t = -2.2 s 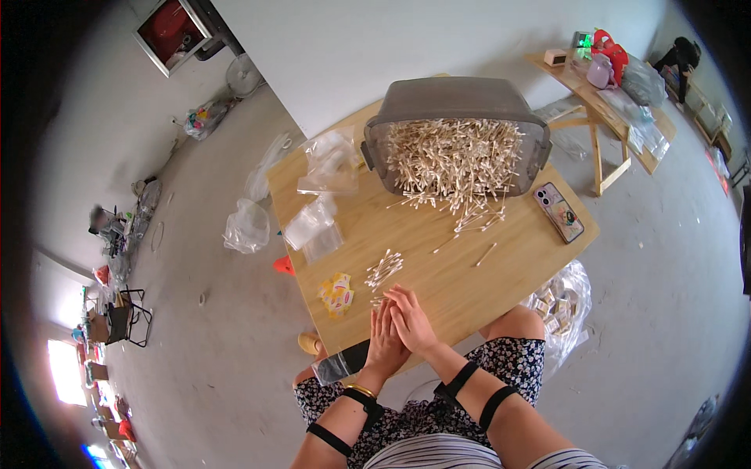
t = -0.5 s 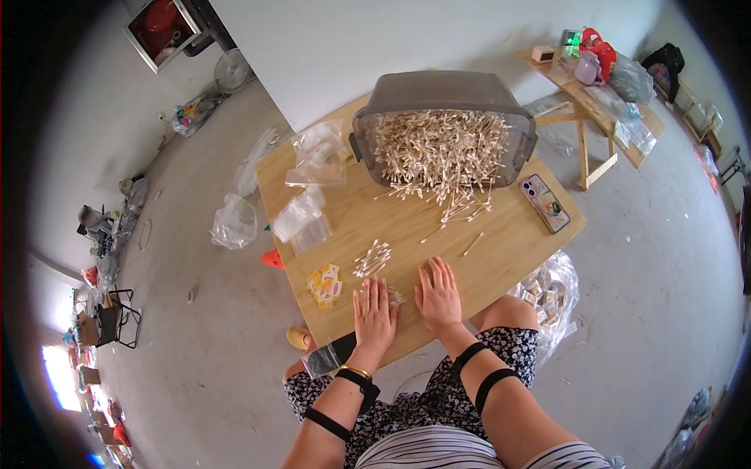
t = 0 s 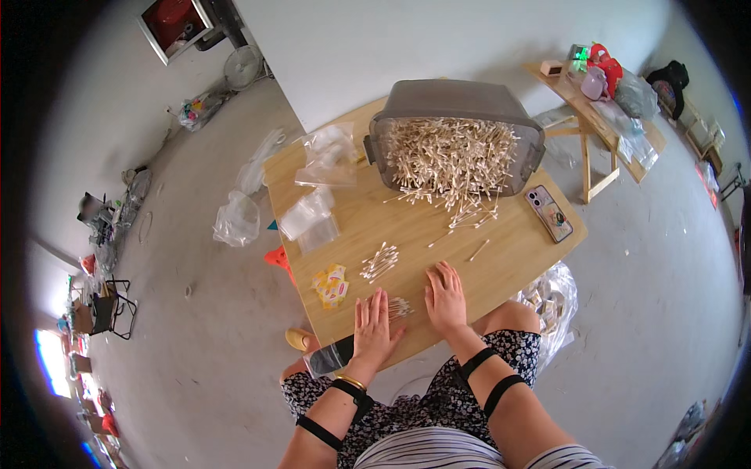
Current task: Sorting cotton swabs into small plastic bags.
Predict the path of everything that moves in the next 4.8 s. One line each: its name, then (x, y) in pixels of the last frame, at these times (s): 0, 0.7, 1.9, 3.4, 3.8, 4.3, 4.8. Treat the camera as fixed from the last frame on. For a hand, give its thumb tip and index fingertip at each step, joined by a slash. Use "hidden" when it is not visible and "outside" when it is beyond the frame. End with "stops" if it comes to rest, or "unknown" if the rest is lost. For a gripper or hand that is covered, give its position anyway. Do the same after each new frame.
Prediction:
batch of cotton swabs: (385, 300) (385, 304) (384, 286) (378, 266) (376, 262) stops
left hand: (403, 327)/(382, 293) (410, 332)/(385, 299) (410, 311)/(387, 275) (409, 288)/(380, 256) unknown
right hand: (427, 288)/(430, 270) (423, 294)/(429, 271) (422, 296)/(432, 269) (417, 298)/(429, 272) stops

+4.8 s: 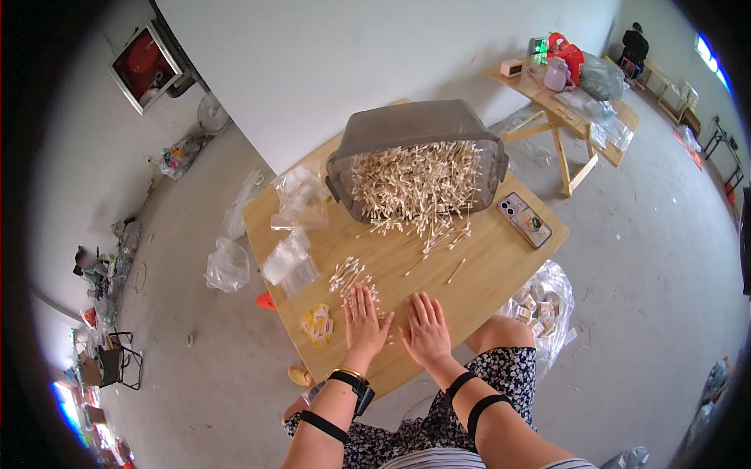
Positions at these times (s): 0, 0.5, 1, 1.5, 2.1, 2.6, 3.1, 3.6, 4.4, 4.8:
batch of cotton swabs: (359, 292) (361, 296) (362, 301) (358, 305) (366, 304) (369, 306) (372, 306) (375, 311) (374, 311) (362, 311)

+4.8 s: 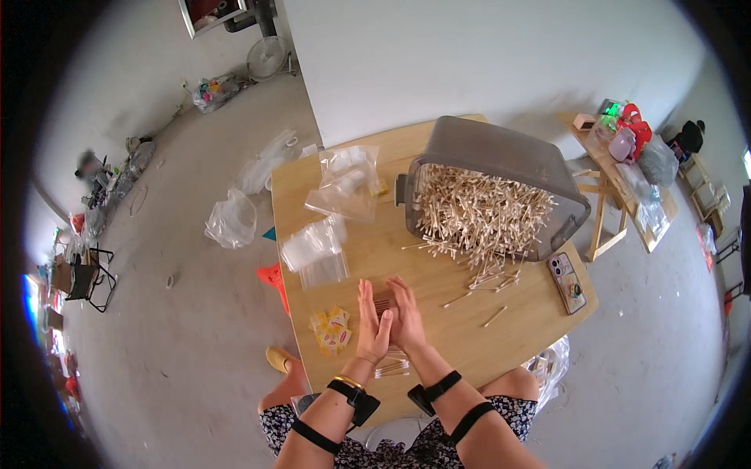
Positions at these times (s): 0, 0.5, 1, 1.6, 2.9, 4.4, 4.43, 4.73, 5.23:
left hand: (387, 309)/(366, 281) (415, 328)/(387, 293) (408, 324)/(384, 288) (407, 337)/(383, 304) unknown
right hand: (395, 305)/(392, 282) (416, 344)/(428, 318) (410, 341)/(425, 314) (416, 341)/(428, 312) (424, 339)/(437, 314) stops

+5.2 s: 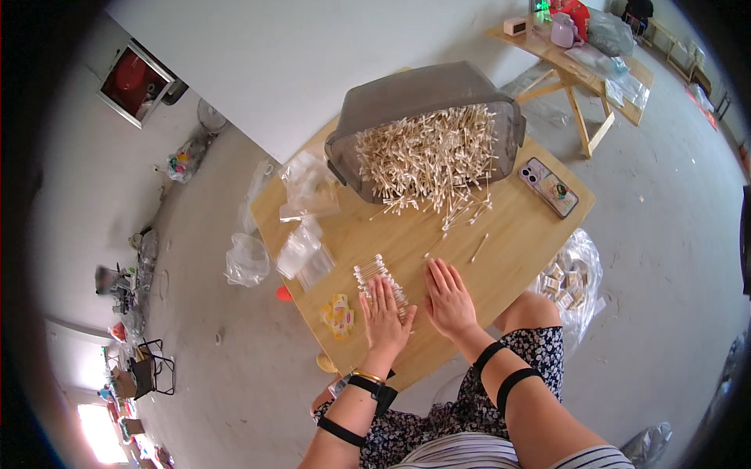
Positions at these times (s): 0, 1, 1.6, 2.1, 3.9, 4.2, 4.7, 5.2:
left hand: (415, 307)/(383, 279) (385, 328)/(363, 301) (382, 323)/(369, 297) (376, 296)/(358, 275) (428, 318)/(392, 292) (421, 323)/(387, 296) (397, 335)/(371, 304) (427, 338)/(398, 309)
right hand: (425, 297)/(429, 267) (403, 309)/(400, 284) (393, 305)/(387, 279) (384, 290)/(381, 260) (436, 309)/(437, 281) stops

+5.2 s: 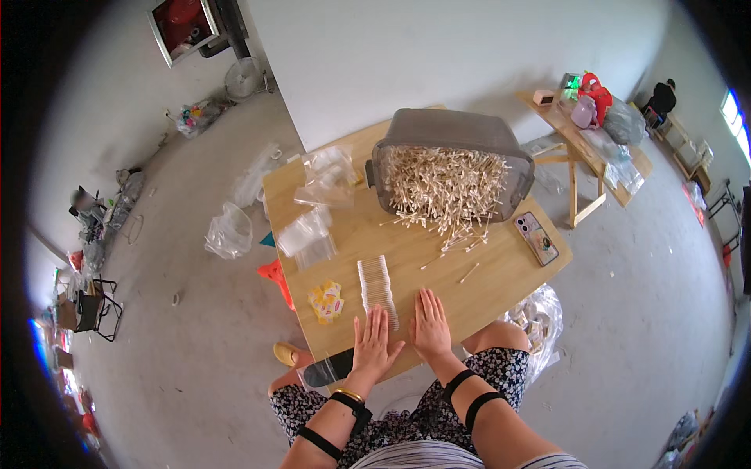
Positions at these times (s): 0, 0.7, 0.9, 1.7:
single cotton swab: (433, 261) (433, 261) (433, 261) (454, 243)
left hand: (405, 342)/(385, 310) (368, 341)/(357, 318) stops
right hand: (414, 318)/(422, 294) (420, 313)/(424, 290) (438, 281)/(436, 267) (463, 249)/(460, 238)

